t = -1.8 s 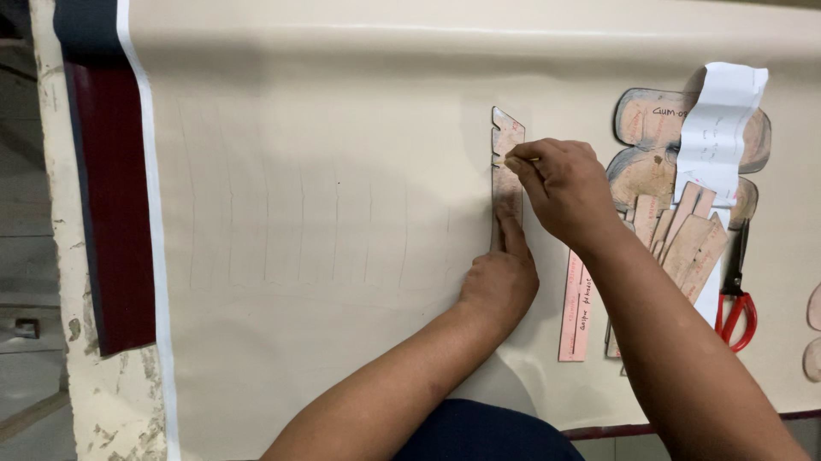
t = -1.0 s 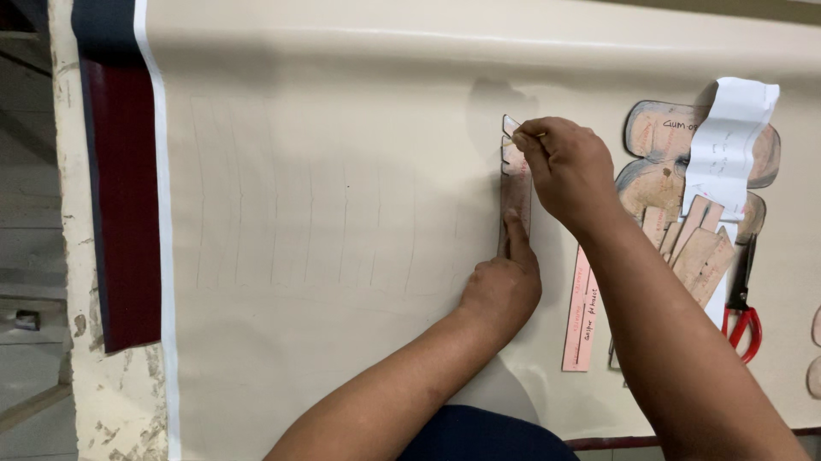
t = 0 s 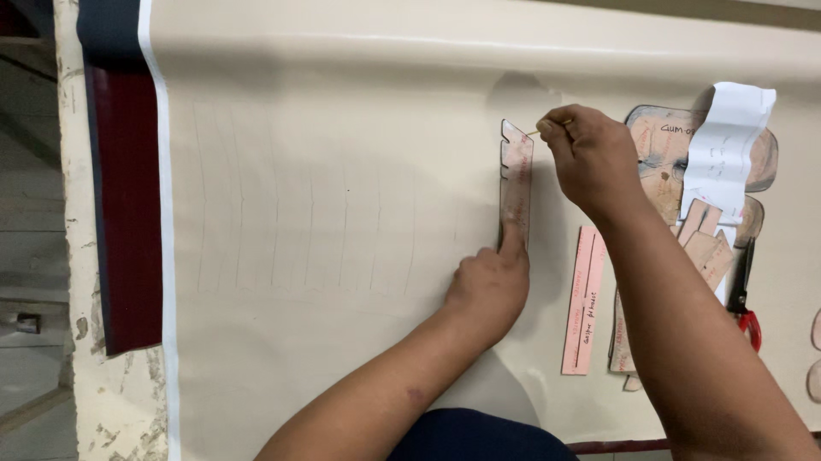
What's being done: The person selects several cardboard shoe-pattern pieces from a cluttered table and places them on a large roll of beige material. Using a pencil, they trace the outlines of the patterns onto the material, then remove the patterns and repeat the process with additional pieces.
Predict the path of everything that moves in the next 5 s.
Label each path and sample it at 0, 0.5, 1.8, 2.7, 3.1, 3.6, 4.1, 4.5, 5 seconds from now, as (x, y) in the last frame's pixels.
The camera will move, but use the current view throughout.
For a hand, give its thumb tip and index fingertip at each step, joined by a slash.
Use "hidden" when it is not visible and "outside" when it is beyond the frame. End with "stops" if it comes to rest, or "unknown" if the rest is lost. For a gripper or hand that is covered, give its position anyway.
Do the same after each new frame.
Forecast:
notched cardboard strap pattern: (516, 205) (514, 211) (513, 210) (509, 210) (505, 208) (504, 207) (556, 156) (564, 225) (552, 221)
thin tracing pencil: (539, 131) (542, 211) (512, 262) hidden hidden hidden hidden (607, 216) hidden
tapered cardboard pattern with two holes: hidden hidden (637, 308) (729, 294) (720, 286) stops
pink labelled pattern strip: (582, 301) (582, 301) (582, 301) (697, 269) (690, 281) stops
bunch of cardboard strap patterns: (703, 256) (703, 256) (703, 256) (774, 282) (763, 266) stops
left hand: (505, 282)/(506, 238) (498, 301)/(514, 232) (490, 252)/(506, 244) (505, 275)/(505, 228) (497, 270)/(490, 210) (500, 270)/(485, 202) (493, 257)/(470, 194) (491, 255)/(472, 199) (519, 288)/(524, 222)
right hand: (542, 124)/(547, 123) (548, 215)/(551, 211) (516, 269)/(520, 262) (659, 284)/(668, 260) (597, 235)/(606, 210) (559, 221)/(556, 203) (585, 203)/(576, 193) (578, 215)/(589, 192) (558, 298)/(569, 237)

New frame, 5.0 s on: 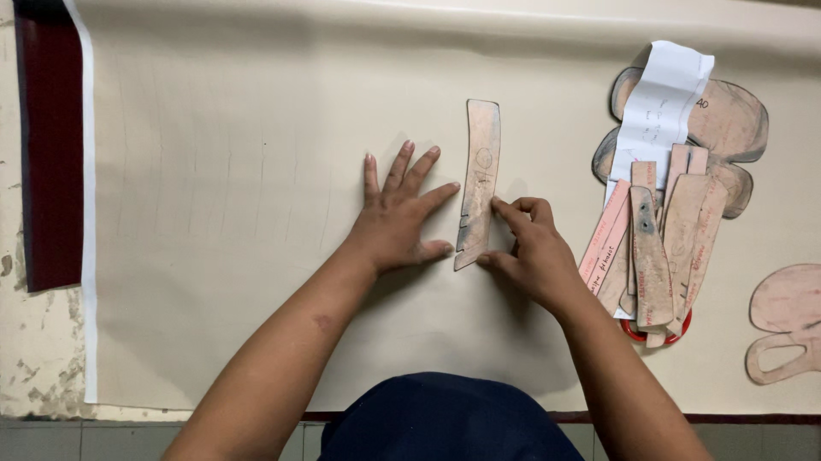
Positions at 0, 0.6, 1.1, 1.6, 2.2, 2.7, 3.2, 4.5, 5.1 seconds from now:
notched cardboard strap pattern: (478, 184) (473, 175) (472, 175) (471, 176) (471, 175) (472, 173) (471, 174) (474, 173) (476, 152)
left hand: (446, 250)/(452, 186) (452, 260)/(457, 187) (451, 259)/(457, 188) (450, 258)/(456, 187) (452, 258)/(457, 186) (452, 257)/(456, 185) (451, 254)/(455, 183) (448, 245)/(458, 206) (462, 258)/(467, 242)
right hand: (483, 261)/(497, 201) (477, 254)/(488, 193) (477, 254)/(487, 194) (475, 253)/(486, 194) (474, 252)/(487, 194) (474, 253)/(487, 194) (473, 250)/(486, 192) (492, 207)/(490, 184) (450, 184)/(458, 186)

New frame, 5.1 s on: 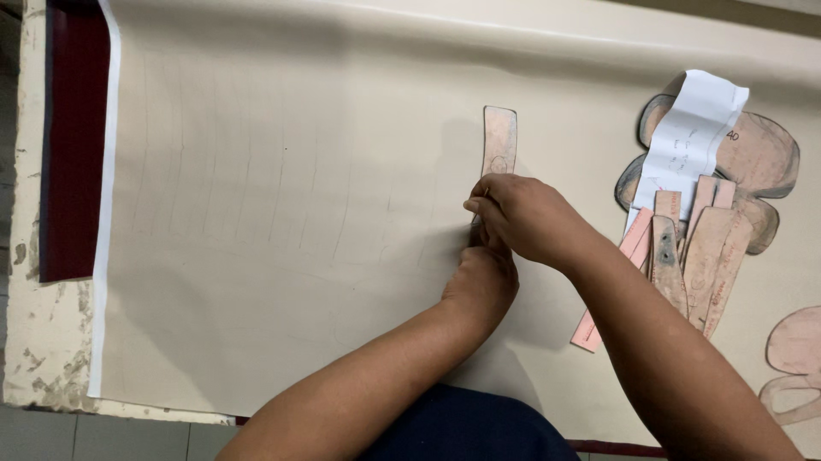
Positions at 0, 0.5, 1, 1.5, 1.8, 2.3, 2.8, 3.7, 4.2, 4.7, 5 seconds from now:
notched cardboard strap pattern: (498, 169) (494, 187) (498, 174) (500, 189) stops
thin tracing pencil: hidden (487, 143) (496, 100) (524, 123) (512, 232) (507, 272) (478, 283) (485, 241) (492, 223) (488, 200) hidden
left hand: (475, 276)/(481, 259) (478, 263)/(484, 233) (469, 242)/(491, 168) (468, 227)/(493, 169) (472, 220)/(490, 171) (476, 212)/(492, 180) (473, 250)/(494, 182) (477, 216)/(495, 182) (480, 199)/(495, 183) (482, 191)/(498, 176) (480, 201)/(496, 166)
right hand: (471, 203)/(479, 205) (485, 141)/(493, 141) (499, 95)/(502, 92) (526, 122)/(532, 120) (515, 238)/(519, 234) (513, 280)/(515, 276) (485, 295)/(486, 286) (490, 246)/(496, 242) (493, 223)/(500, 221) (496, 197)/(501, 195) (511, 182)/(526, 168)

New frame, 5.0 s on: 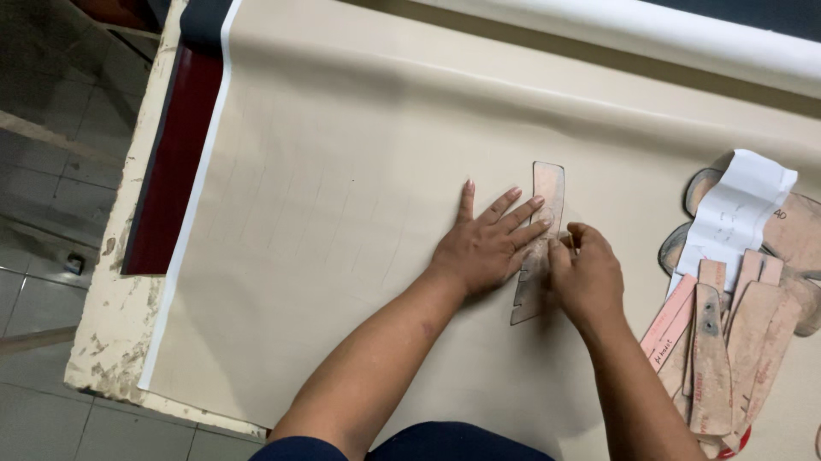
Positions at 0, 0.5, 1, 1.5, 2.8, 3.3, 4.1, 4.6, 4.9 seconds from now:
notched cardboard strap pattern: (543, 243) (601, 212) (580, 269) (581, 265) (615, 265) (618, 247) (608, 273) (605, 269) (608, 264)
thin tracing pencil: hidden hidden hidden hidden (603, 295) (583, 220) (605, 327) hidden hidden
left hand: (526, 250)/(543, 219) (522, 249)/(525, 205) (529, 262)/(527, 211) (474, 235)/(461, 197) (471, 242)/(466, 204) stops
right hand: (558, 236)/(572, 224) (624, 235)/(616, 228) (590, 284)/(606, 264) (591, 277)/(600, 263) (612, 281)/(581, 287) (577, 218)/(576, 217) (565, 330)/(610, 317) (569, 328)/(616, 318) (596, 297)/(587, 291)

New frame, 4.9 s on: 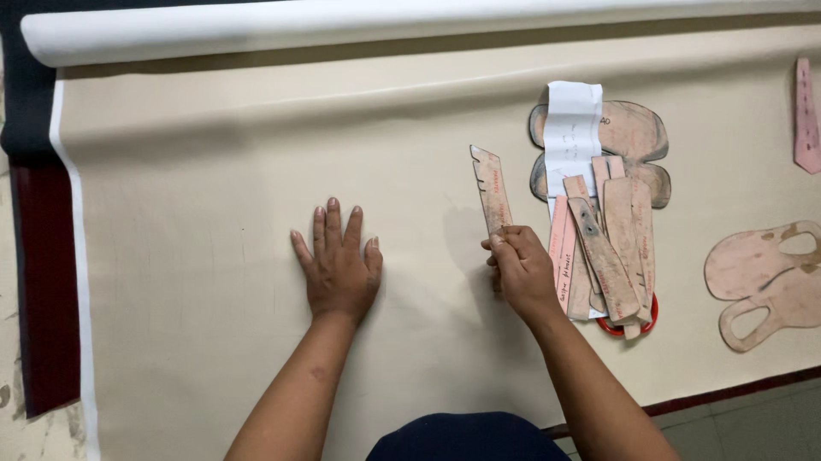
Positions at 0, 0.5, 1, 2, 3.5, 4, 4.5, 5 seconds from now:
notched cardboard strap pattern: (495, 213) (496, 211) (490, 221) (685, 224) stops
tapered cardboard pattern with two holes: (603, 259) (603, 259) (603, 259) (597, 268) (465, 237) stops
left hand: (372, 243)/(354, 210) (372, 243)/(353, 209) (372, 246)/(353, 212) (370, 248)/(352, 215) (458, 269)/(448, 228) (461, 269)/(451, 228) (458, 278)/(438, 225) (459, 276)/(449, 230)
right hand: (495, 243)/(489, 242) (503, 242)/(493, 245) (487, 264)/(520, 239) (619, 299)/(645, 291) (487, 279)/(484, 253) (477, 275)/(481, 251) (489, 292)/(484, 249) (485, 297)/(483, 247)

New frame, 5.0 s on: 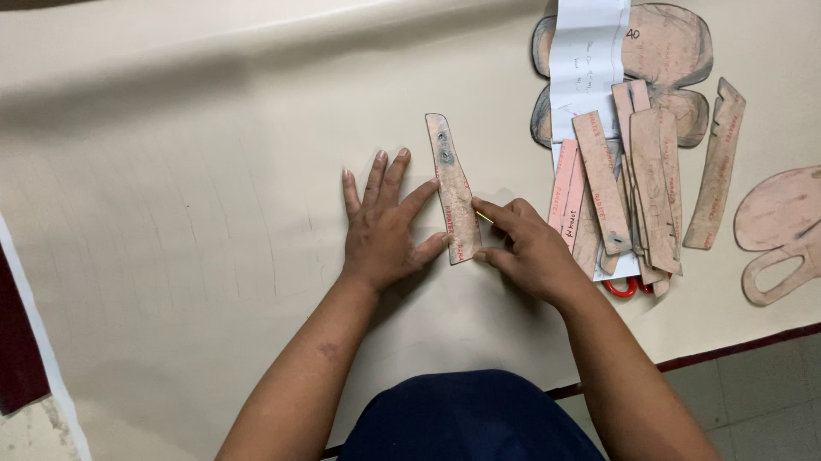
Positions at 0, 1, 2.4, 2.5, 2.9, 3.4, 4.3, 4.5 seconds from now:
pink labelled pattern strip: (564, 207) (598, 221) (599, 215) (599, 220) stops
bunch of cardboard strap patterns: (639, 186) (673, 170) (680, 170) (681, 171) (671, 170) (658, 171) stops
left hand: (447, 236)/(434, 182) (448, 220)/(431, 164) (444, 211)/(420, 156) (440, 212)/(416, 157) (431, 216)/(424, 168) (425, 213)/(439, 184) stops
right hand: (477, 258)/(474, 200) (589, 200)/(596, 174) (587, 197)/(593, 172) (587, 197)/(593, 172) (585, 197)/(590, 175) (474, 254)/(478, 208) stops

